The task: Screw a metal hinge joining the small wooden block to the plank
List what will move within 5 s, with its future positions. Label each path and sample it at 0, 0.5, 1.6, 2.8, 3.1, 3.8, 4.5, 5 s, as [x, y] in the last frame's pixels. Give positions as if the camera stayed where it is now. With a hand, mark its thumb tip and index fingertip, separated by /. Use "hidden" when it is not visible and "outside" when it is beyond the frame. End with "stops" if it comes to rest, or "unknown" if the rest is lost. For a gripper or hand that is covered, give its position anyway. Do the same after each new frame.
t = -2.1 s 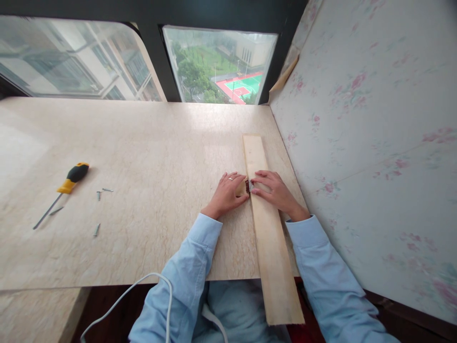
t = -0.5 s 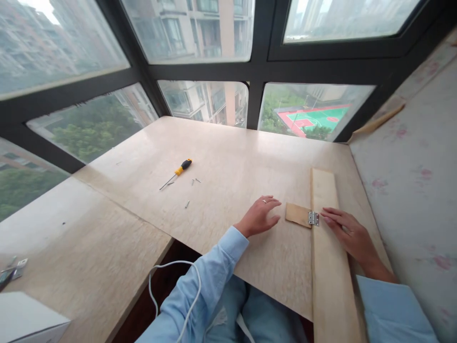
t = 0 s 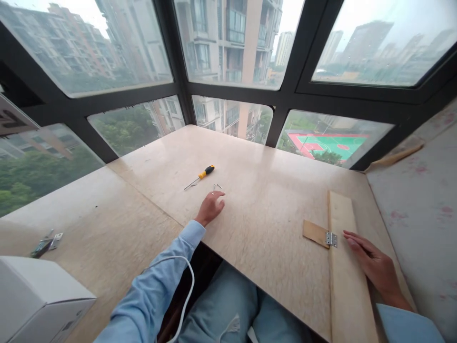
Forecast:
yellow and black screwdriver: [203, 175] [203, 175] [211, 168] [366, 246] [382, 271] [398, 291] [381, 288] [380, 279]
metal screw: [209, 206] [209, 206] [209, 206] hidden hidden [310, 230] [288, 221] [280, 219]
left hand: [222, 200]/[226, 196] [187, 188]/[187, 188] [196, 189]/[198, 193] [208, 206]/[207, 210] [213, 208]/[212, 210] [307, 230]/[304, 228] [286, 220]/[286, 218] [278, 220]/[279, 219]
right hand: [350, 240]/[345, 236] [346, 241]/[342, 238] [232, 193]/[233, 185] [343, 224]/[343, 224] [363, 244]/[357, 243] [373, 263]/[366, 257] [361, 258]/[360, 247] [360, 250]/[364, 241]

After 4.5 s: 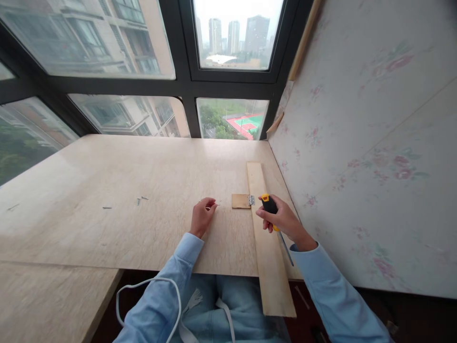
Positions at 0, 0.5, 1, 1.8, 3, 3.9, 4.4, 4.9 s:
yellow and black screwdriver: [275, 223] [275, 216] [277, 217] [279, 216] [273, 202] stops
left hand: [215, 205]/[216, 203] [210, 207]/[212, 206] [211, 208]/[212, 206] [209, 208]/[211, 205] [241, 209]/[241, 197] [246, 203]/[246, 198] [249, 208]/[248, 208] [249, 206]/[251, 206]
right hand: [255, 211]/[259, 202] [258, 204]/[263, 195] [264, 203]/[271, 198] [270, 203]/[271, 199] [271, 185]/[266, 188] stops

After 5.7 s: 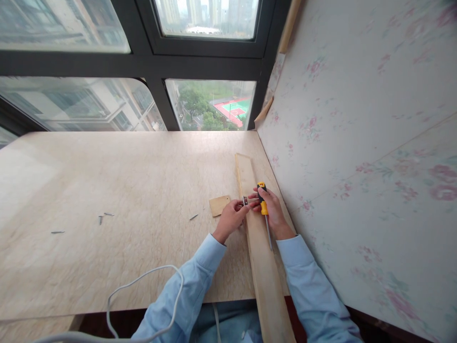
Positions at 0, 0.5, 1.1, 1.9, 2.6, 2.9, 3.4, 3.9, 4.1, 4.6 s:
long wooden plank: [259, 241] [258, 242] [254, 237] stops
metal hinge: [246, 201] [242, 203] [236, 202] [235, 201] [234, 201] [237, 201] [240, 203] stops
left hand: [250, 207]/[248, 205] [248, 210]/[247, 206] [243, 209]/[242, 203] [240, 207]/[240, 200] [240, 207]/[240, 200] [242, 208]/[242, 200] [246, 212]/[245, 201] [241, 207]/[242, 205] stops
right hand: [258, 189]/[255, 190] [263, 186]/[258, 188] [263, 188]/[264, 190] [255, 197]/[257, 188] [260, 191]/[263, 184] [246, 197]/[252, 182] [241, 201]/[257, 181] stops

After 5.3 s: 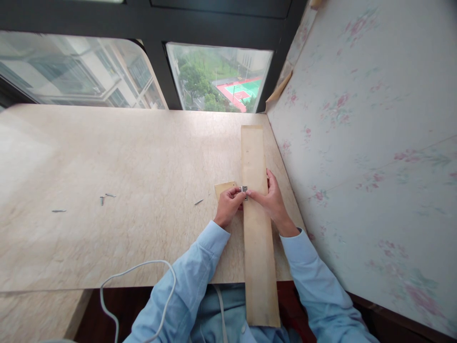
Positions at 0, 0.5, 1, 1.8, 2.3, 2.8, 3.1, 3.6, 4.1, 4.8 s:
metal screw: [199, 202] [199, 202] [199, 202] [199, 202] [203, 196] [209, 187] [248, 178] [246, 182] [244, 187] [243, 187]
right hand: [247, 190]/[265, 168] [247, 191]/[265, 169] [253, 186]/[261, 169] [202, 201]/[197, 198] [186, 204]/[193, 203] [208, 185]/[213, 183] [249, 177]/[252, 176] [249, 183]/[248, 183] [248, 186]/[246, 186] [247, 188]/[245, 187]

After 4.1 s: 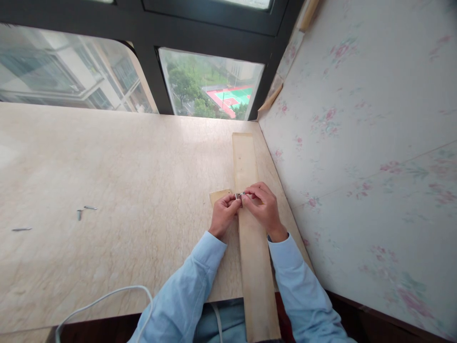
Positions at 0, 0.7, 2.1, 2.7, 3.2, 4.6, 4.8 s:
yellow and black screwdriver: hidden hidden [265, 202] [297, 184] [279, 184] [268, 189] [265, 191]
right hand: [245, 195]/[243, 195] [244, 197]/[241, 195] [261, 200]/[262, 200] [296, 180]/[293, 172] [270, 189]/[271, 173] [258, 196]/[263, 182] [254, 200]/[261, 183]

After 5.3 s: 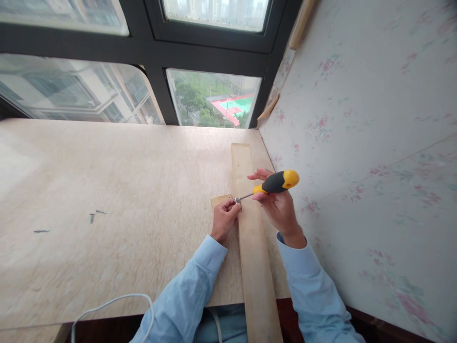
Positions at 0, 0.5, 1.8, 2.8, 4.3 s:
right hand: [254, 194]/[251, 184] [248, 198]/[250, 190] [252, 199]/[257, 173] [252, 200]/[253, 182] [247, 207]/[264, 165]

